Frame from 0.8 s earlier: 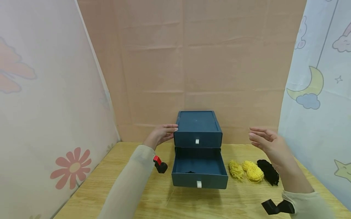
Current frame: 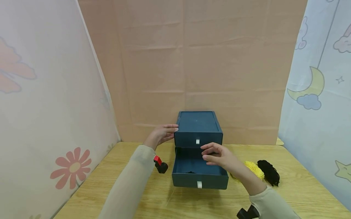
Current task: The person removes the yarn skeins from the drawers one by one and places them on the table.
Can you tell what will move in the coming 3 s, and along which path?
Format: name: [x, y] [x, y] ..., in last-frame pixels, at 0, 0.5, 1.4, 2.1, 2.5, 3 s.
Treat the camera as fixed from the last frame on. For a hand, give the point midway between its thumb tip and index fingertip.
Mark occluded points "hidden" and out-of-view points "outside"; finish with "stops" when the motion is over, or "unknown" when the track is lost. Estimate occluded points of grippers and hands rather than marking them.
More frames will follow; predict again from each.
black yarn skein: [191, 172] [191, 172] [191, 172] [192, 172] [193, 171] [197, 156]
right hand: [207, 154] [197, 167] [198, 175] [197, 176] [197, 174] [201, 156]

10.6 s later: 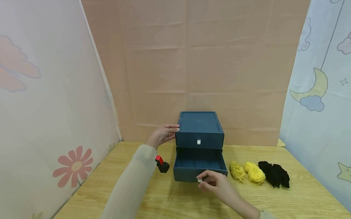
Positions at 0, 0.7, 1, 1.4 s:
blue drawer with white tab: [200, 168] [200, 160] [199, 155] [199, 155]
right hand: [201, 184] [201, 166] [201, 160] [201, 160]

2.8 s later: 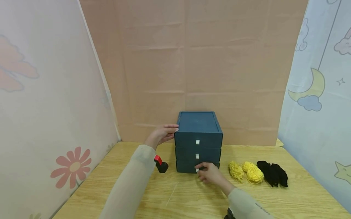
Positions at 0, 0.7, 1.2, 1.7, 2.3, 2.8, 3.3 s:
blue drawer with white tab: [197, 168] [198, 169] [197, 174] [199, 182] [200, 189] stops
right hand: [199, 172] [199, 176] [199, 188] [201, 202] [203, 216] [202, 217] unknown

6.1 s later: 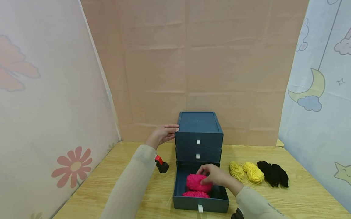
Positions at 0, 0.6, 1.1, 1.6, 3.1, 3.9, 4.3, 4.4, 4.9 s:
pink yarn skein: [199, 182] [205, 165] [232, 160] [243, 175] [243, 190] stops
right hand: [202, 182] [211, 165] [238, 160] [249, 176] [248, 190] [249, 187] [251, 177] [250, 174] [230, 168]

